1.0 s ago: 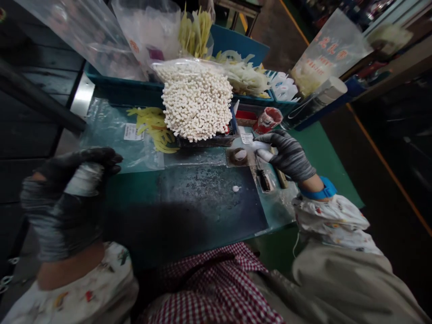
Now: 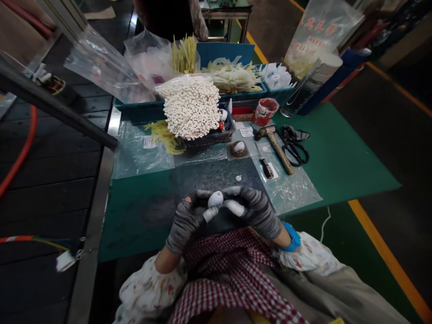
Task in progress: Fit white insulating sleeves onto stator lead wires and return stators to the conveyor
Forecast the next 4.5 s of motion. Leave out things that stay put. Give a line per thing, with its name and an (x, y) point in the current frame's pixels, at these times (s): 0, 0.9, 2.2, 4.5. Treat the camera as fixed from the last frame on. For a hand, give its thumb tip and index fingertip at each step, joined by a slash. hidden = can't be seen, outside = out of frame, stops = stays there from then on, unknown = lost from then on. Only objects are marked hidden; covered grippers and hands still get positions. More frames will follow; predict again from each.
left hand: (216, 206)/(211, 197) (209, 200)/(204, 192) (212, 200)/(211, 189) (100, 46)/(94, 40)
right hand: (228, 199)/(225, 191) (230, 182)/(228, 178) (223, 196)/(223, 186) (285, 153)/(282, 149)

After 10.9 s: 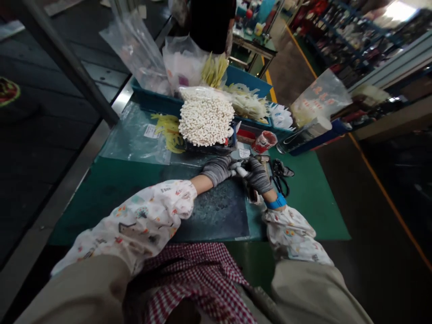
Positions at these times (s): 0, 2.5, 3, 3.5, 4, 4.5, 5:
small white glue bottle with nozzle: hidden (191, 201) (196, 190) (201, 199) (198, 199) stops
black-handled metal awl: (252, 193) (252, 193) (253, 187) (248, 187) (240, 188) (229, 189) (233, 184)
right hand: (237, 167)/(240, 165) (218, 183)/(215, 182) (252, 189)/(251, 179) (224, 220)/(218, 205) (226, 213)/(219, 193) (226, 206)/(221, 187) (228, 206)/(222, 186)

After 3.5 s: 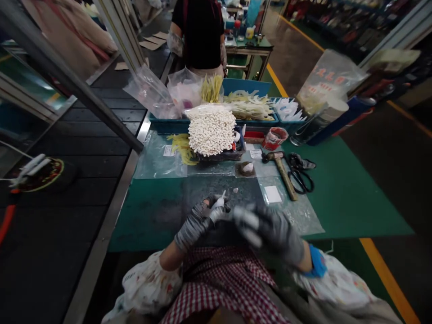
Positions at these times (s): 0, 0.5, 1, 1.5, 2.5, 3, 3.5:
black-handled metal awl: (263, 187) (254, 189) (240, 191) (243, 186) (277, 184) (280, 188) (280, 188)
left hand: (224, 207)/(225, 200) (221, 208)/(222, 202) (220, 208)/(223, 200) (220, 209)/(222, 200) (218, 206)/(216, 199) (214, 204)/(213, 196) (217, 209)/(218, 198)
right hand: (242, 221)/(234, 207) (242, 214)/(232, 196) (242, 208)/(233, 190) (243, 208)/(235, 189) (273, 186)/(270, 173) (261, 156)/(267, 150) (262, 161)/(263, 159)

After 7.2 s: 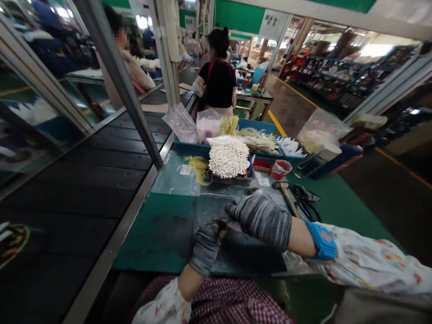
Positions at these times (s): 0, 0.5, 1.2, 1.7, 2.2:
left hand: (220, 228)/(227, 223) (222, 226)/(226, 223) (222, 230)/(223, 222) (239, 237)/(241, 227) (244, 237)/(246, 221)
right hand: (227, 219)/(231, 216) (232, 219)/(228, 215) (280, 202)/(282, 200) (250, 233)/(242, 228) (255, 230)/(251, 227)

